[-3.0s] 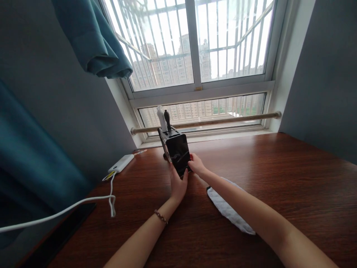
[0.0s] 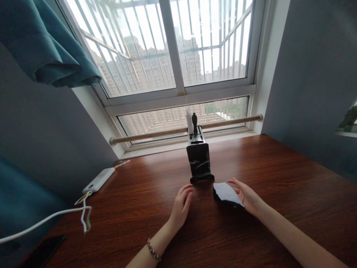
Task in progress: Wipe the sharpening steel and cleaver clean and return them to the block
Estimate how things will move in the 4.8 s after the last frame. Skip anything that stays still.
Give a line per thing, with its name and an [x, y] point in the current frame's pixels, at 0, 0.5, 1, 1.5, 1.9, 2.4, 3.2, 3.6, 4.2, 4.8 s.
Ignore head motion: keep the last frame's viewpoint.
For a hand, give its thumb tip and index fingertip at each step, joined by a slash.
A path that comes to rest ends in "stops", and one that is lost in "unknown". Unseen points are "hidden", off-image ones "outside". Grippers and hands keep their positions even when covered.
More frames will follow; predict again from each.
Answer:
gray and black cloth: [227, 195] [226, 193] [231, 178] [230, 187] [229, 195] stops
right hand: [230, 181]/[226, 183] [228, 189]/[228, 189] [238, 176]/[237, 177] unknown

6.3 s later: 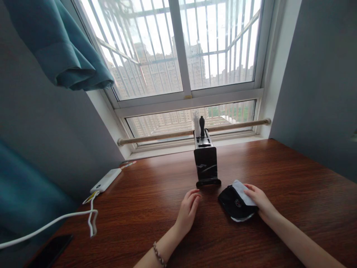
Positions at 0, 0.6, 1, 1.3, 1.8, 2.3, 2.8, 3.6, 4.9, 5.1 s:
gray and black cloth: [238, 201] [238, 201] [237, 203] [237, 206] [241, 195] [241, 197] [241, 196] [241, 191] [278, 176] [264, 182]
black-handled sharpening steel: [202, 127] [202, 127] [202, 127] [202, 127] [202, 127] [203, 125] [199, 113] [191, 78] [227, 221] [222, 210]
left hand: [198, 198]/[203, 199] [198, 198]/[202, 198] [198, 198]/[202, 198] [197, 197]/[202, 198] [193, 148]/[193, 148] [209, 128]/[202, 129] [202, 101]/[199, 104] [178, 59]/[182, 69] [213, 240]/[214, 248] [212, 230]/[214, 238]
right hand: [243, 191]/[243, 186] [243, 191]/[243, 186] [240, 193]/[241, 186] [238, 197]/[238, 190] [245, 183]/[243, 184] [245, 184]/[243, 184] [245, 183]/[243, 183] [248, 180]/[241, 179] [285, 169]/[278, 170] [271, 177]/[267, 178]

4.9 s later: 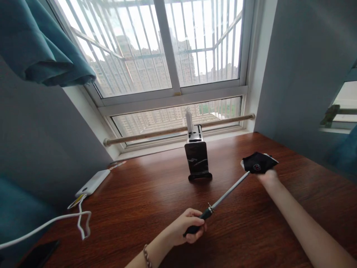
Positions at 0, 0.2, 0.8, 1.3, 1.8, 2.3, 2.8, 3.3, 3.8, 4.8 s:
gray and black cloth: [259, 163] [248, 170] [210, 200] [212, 205] [211, 204] [213, 198] [238, 169] [234, 174] [227, 182] [227, 182]
black-handled sharpening steel: [216, 205] [211, 196] [219, 200] [220, 203] [219, 203] [216, 199] [214, 201] stops
left hand: [204, 222]/[205, 229] [203, 215]/[204, 221] [206, 221]/[204, 227] [208, 228]/[208, 229] [208, 226]/[208, 227] [207, 222]/[207, 223] [205, 219]/[206, 221] [205, 213]/[205, 219] [206, 215]/[205, 216] [206, 215]/[205, 216]
right hand: [264, 157]/[259, 158] [253, 165]/[250, 166] [215, 212]/[210, 199] [216, 213]/[212, 202] [217, 213]/[214, 203] [219, 195]/[218, 191] [241, 164]/[238, 162] [236, 171]/[236, 167] [229, 179]/[231, 176] [229, 178]/[230, 175]

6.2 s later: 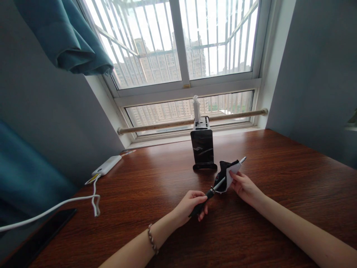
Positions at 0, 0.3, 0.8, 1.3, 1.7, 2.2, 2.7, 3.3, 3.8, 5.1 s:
gray and black cloth: [226, 176] [226, 176] [226, 176] [227, 175] [239, 164] [246, 160] [247, 160] [247, 159] [248, 158] [223, 180]
left hand: [208, 196]/[208, 204] [208, 197]/[207, 203] [208, 197]/[207, 204] [204, 189]/[208, 201] [209, 196]/[207, 199] [208, 201]/[207, 207] [206, 200]/[209, 211] [209, 200]/[207, 204] [206, 197]/[207, 206] [205, 195]/[209, 208]
right hand: [229, 173]/[229, 170] [229, 173]/[229, 169] [229, 173]/[229, 170] [230, 171]/[231, 168] [242, 161]/[244, 158] [249, 155]/[251, 155] [249, 157]/[250, 155] [249, 155]/[251, 155] [251, 155]/[251, 153] [227, 177]/[225, 173]

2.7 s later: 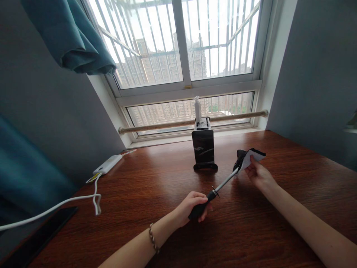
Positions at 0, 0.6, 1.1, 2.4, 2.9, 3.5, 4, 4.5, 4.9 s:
gray and black cloth: [247, 160] [247, 159] [248, 159] [223, 179] [239, 163] [220, 185] [219, 185] [221, 183] [218, 193]
left hand: [207, 199]/[210, 209] [210, 199]/[208, 203] [207, 195]/[208, 205] [206, 194]/[210, 207] [208, 199]/[207, 195] [209, 198]/[210, 199] [211, 200]/[212, 202] [210, 196]/[210, 203] [208, 195]/[210, 206]
right hand: [250, 157]/[251, 155] [250, 155]/[252, 155] [251, 156]/[251, 153] [227, 177]/[226, 173] [240, 162]/[243, 159] [223, 184]/[220, 181] [222, 188]/[220, 183] [224, 182]/[222, 178] [220, 192]/[219, 189]

